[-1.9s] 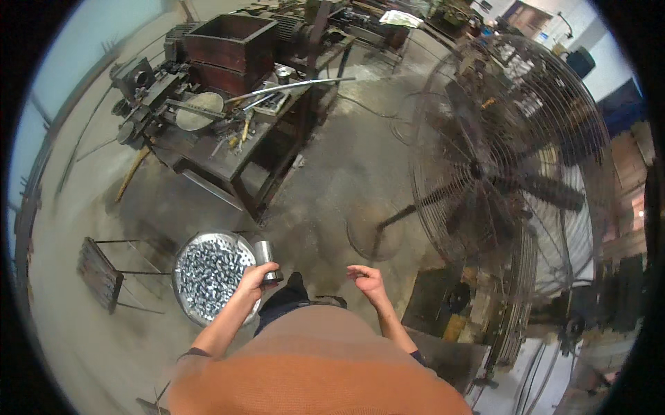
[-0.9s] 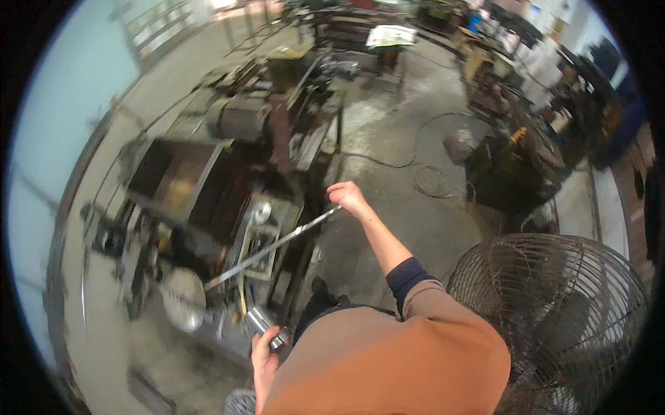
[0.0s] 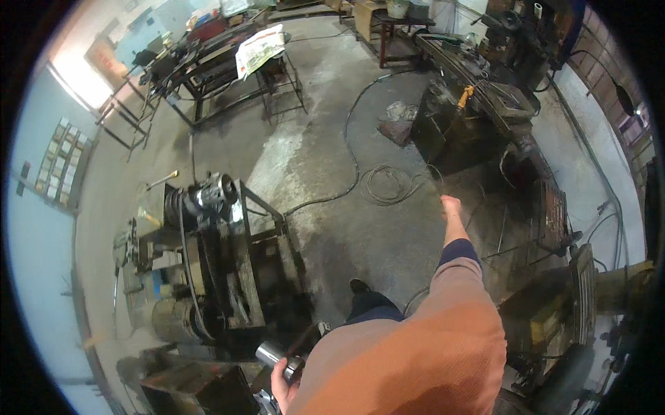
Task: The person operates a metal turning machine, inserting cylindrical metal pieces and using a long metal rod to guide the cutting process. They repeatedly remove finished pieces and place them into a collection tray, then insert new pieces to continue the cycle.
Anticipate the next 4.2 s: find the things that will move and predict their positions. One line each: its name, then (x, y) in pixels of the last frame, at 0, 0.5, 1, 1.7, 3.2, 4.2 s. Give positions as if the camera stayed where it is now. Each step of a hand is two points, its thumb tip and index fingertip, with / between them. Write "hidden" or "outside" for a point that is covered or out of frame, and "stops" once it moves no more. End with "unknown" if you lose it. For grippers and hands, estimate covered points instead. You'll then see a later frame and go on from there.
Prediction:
cylindrical steel collet: (277, 360) (274, 297) (306, 211) (318, 202) (320, 399) outside
yellow-handled screwdriver: (467, 95) (467, 95) (469, 101) (423, 49) (308, 354) (288, 394)
left hand: (282, 363)/(286, 360) (276, 290)/(279, 293) (308, 205)/(310, 215) (323, 195)/(322, 205) (313, 403)/(310, 396) outside
right hand: (443, 200)/(444, 201) (448, 145)/(450, 147) (453, 111)/(459, 110) (418, 87)/(416, 72) (309, 316)/(304, 319) (300, 362)/(297, 356)

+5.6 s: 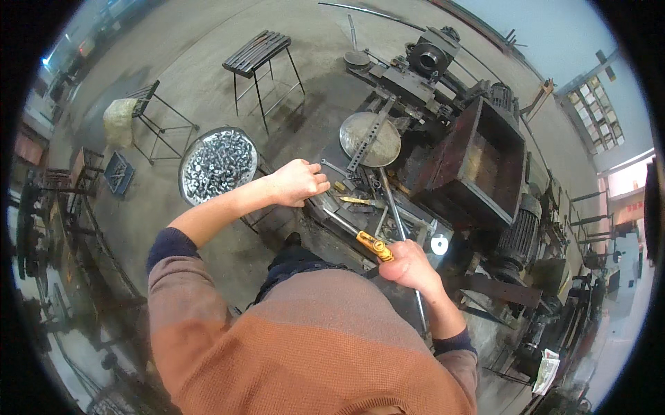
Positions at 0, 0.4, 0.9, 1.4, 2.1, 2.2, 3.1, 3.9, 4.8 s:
cylindrical steel collet: (319, 200) (286, 175) (281, 177) (288, 171) (300, 174) (307, 177) (276, 194) (186, 184) (139, 179)
yellow-handled screwdriver: (370, 242) (340, 218) (339, 223) (339, 223) (336, 221) (342, 228) (452, 254) (415, 255) hidden
left hand: (301, 198)/(317, 186) (273, 169)/(287, 160) (268, 173)/(287, 163) (272, 170)/(293, 156) (285, 171)/(312, 162) (290, 172)/(318, 164) (266, 201)/(278, 180) (189, 197)/(186, 184) (145, 180)/(150, 184)
right hand: (386, 266)/(390, 261) (344, 241)/(351, 238) (340, 241)/(343, 239) (345, 235)/(351, 236) (350, 245)/(355, 246) (361, 252)/(366, 252) (446, 258)/(457, 258) (431, 211)/(429, 194) (143, 190)/(138, 192)

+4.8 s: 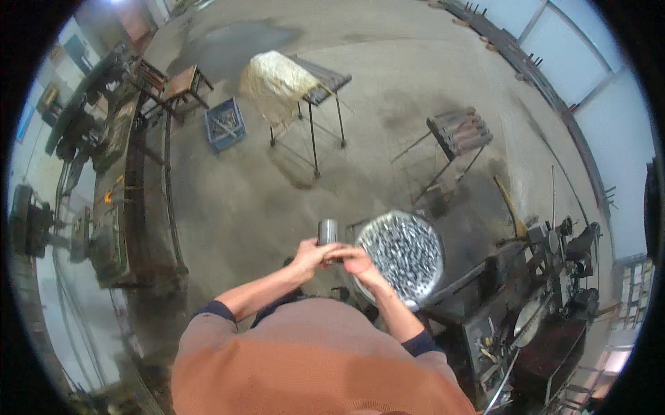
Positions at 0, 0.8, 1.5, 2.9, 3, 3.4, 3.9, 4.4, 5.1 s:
cylindrical steel collet: (328, 239) (347, 158) (447, 181) (574, 270) (576, 271) (574, 280) (572, 280) (567, 280) (563, 288)
long steel lever handle: (554, 197) (554, 197) (554, 197) (554, 197) (554, 197) (548, 207) (548, 207) (548, 207) (552, 219)
left hand: (336, 245)/(333, 246) (338, 158)/(339, 162) (433, 118)/(431, 124) (552, 210)/(554, 216) (552, 211)/(554, 218) (546, 217)/(545, 220) (549, 217)/(548, 218) (549, 218)/(549, 218) (568, 225)/(568, 229)
right hand: (340, 269)/(327, 262) (345, 174)/(338, 167) (438, 187)/(439, 179) (571, 274)/(571, 267) (574, 277)/(576, 268) (575, 286)/(572, 284) (572, 282)/(568, 283) (566, 280)/(564, 279) (573, 295)/(570, 296)

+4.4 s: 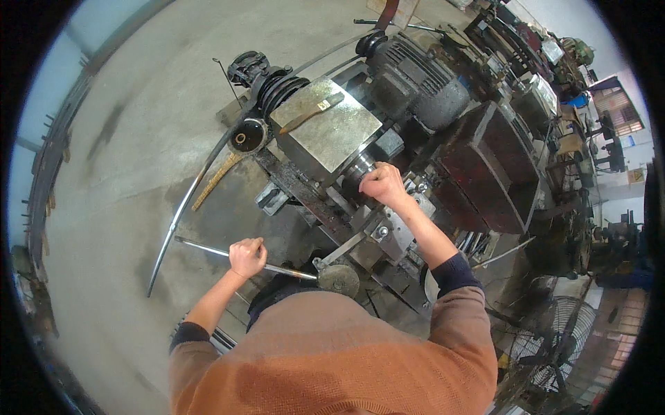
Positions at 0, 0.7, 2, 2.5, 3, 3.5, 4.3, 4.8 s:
cylindrical steel collet: (367, 178) (381, 185) hidden hidden hidden hidden hidden hidden
long steel lever handle: (247, 260) (257, 226) stops
left hand: (262, 247)/(261, 243) (261, 208)/(267, 203) (240, 79)/(253, 67) (237, 76)/(250, 67) (237, 84)/(245, 64) (233, 80)/(250, 70) (243, 77)/(250, 68) (241, 78)/(249, 66)
right hand: (369, 188)/(365, 188) (394, 155)/(388, 150) (391, 174)/(386, 168) (402, 188)/(397, 178) (382, 181)/(386, 165) (388, 180)/(386, 166) (384, 175)/(382, 162) (382, 186)/(384, 173)

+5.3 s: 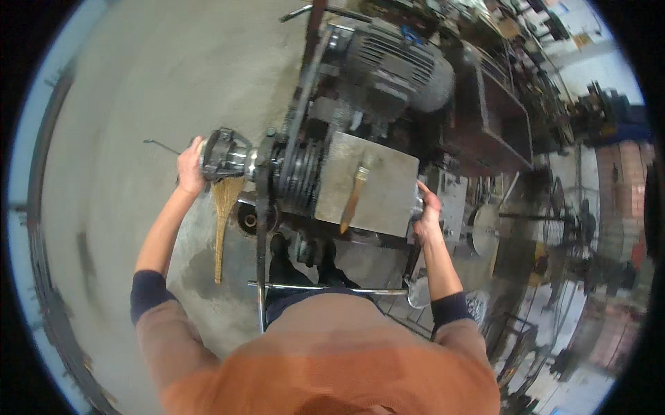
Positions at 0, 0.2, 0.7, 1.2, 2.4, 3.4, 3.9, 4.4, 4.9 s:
right hand: (423, 194)/(413, 179) (422, 189)/(411, 178) (424, 188)/(413, 177) (422, 188)/(411, 175) (415, 183)/(404, 173) (417, 181)/(407, 176) (424, 184)/(412, 174) (421, 185)/(412, 176) (417, 184)/(405, 174)

